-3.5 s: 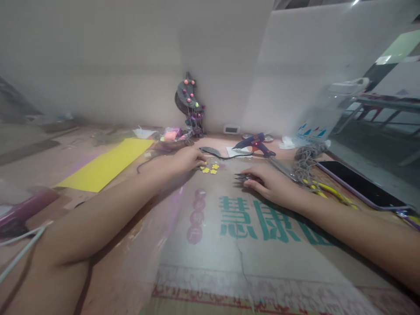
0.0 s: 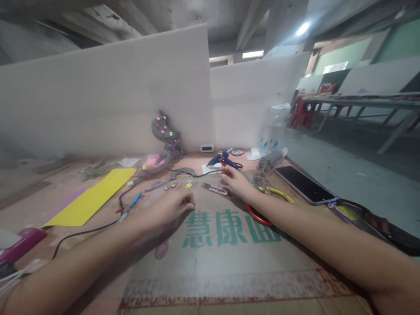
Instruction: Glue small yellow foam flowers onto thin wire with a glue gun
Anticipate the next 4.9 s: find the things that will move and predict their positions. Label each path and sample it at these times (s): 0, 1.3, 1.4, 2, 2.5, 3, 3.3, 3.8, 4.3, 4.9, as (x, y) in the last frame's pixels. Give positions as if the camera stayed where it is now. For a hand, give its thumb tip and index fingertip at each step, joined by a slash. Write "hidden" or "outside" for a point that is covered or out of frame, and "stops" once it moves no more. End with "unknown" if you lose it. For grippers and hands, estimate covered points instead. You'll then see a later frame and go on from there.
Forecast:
small yellow foam flower: hidden (212, 189) (212, 190) (215, 193) (215, 190) (215, 192) (219, 193) (217, 196) (217, 197) (219, 199)
thin gray wire strand: hidden (226, 181) (227, 182) (235, 202) hidden hidden hidden hidden hidden hidden
right hand: (221, 175)/(218, 170) (241, 157)/(239, 157) (244, 154)/(242, 154) (241, 171)/(238, 169) (238, 197)/(235, 202) (219, 199)/(216, 197) (218, 197)/(217, 201) (217, 197)/(218, 202) stops

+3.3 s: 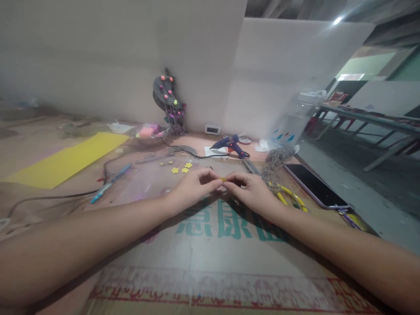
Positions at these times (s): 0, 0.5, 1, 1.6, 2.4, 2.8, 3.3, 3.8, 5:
blue glue gun: (229, 142) (229, 142) (229, 142) (229, 142) (229, 142) (229, 142) (228, 141) (238, 132) (247, 175)
small yellow foam flower: (223, 179) (220, 182) (221, 183) (221, 186) (218, 174) (218, 175) (219, 176) (219, 176) (210, 166)
left hand: (223, 181)/(221, 185) (224, 187)/(218, 193) (222, 177)/(220, 185) (221, 182)/(219, 188) (216, 172)/(214, 179) (217, 172)/(214, 179) (217, 174)/(214, 181) (219, 173)/(215, 181) (207, 163)/(204, 172)
right hand: (224, 183)/(221, 188) (223, 184)/(222, 189) (224, 184)/(225, 189) (225, 186)/(225, 191) (234, 174)/(228, 173) (248, 156)/(245, 151) (232, 149)/(234, 143) (234, 142)/(236, 140) (235, 182)/(238, 182)

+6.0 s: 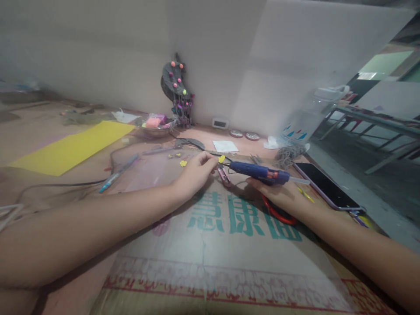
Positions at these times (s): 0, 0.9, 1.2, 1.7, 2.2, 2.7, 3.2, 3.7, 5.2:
blue glue gun: (261, 172) (261, 171) (261, 170) (261, 169) (261, 168) (261, 169) (260, 171) (261, 169) (242, 137)
right hand: (246, 177)/(250, 180) (246, 176)/(248, 175) (246, 175)/(248, 175) (246, 174)/(248, 172) (246, 174)/(247, 171) (247, 174)/(251, 175) (247, 175)/(250, 177) (248, 173)/(249, 174) (239, 145)/(241, 143)

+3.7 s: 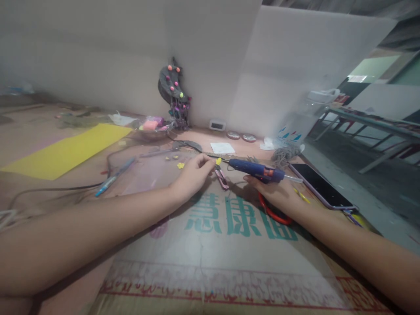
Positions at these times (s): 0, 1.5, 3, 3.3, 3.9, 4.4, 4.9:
blue glue gun: (257, 170) (238, 138) stops
small yellow foam flower: (219, 162) (222, 164) (227, 175) (229, 177) (230, 179) (231, 179) (227, 169)
thin gray wire strand: (238, 183) (238, 183) (232, 184) (239, 181) (237, 181) (238, 182) (234, 172)
left hand: (215, 162)/(214, 168) (222, 163)/(219, 169) (225, 173)/(223, 179) (226, 175)/(224, 181) (225, 178)/(225, 183) (226, 178)/(224, 182) (224, 169)/(222, 175)
right hand: (244, 174)/(246, 175) (235, 147)/(238, 145) (238, 181)/(231, 183) (236, 181)/(231, 182) (234, 182)/(230, 178) (231, 186)/(229, 174) (231, 182)/(225, 184)

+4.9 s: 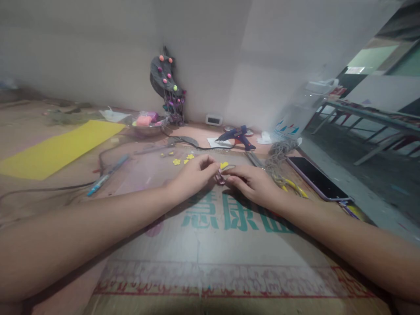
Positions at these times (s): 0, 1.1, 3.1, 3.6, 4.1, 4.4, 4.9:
thin gray wire strand: (231, 167) (228, 176) (242, 170) (240, 171) (237, 167) (231, 161) (233, 163)

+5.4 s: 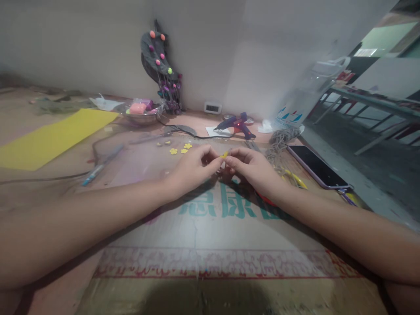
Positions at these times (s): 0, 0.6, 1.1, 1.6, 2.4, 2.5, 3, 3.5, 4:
right hand: (223, 158)/(225, 162) (222, 159)/(227, 164) (237, 143)/(226, 153) (229, 153)/(232, 158) (228, 155)/(226, 156) (228, 153)/(226, 159) (227, 156)/(227, 161) (228, 151)/(228, 160) (226, 156)/(228, 161)

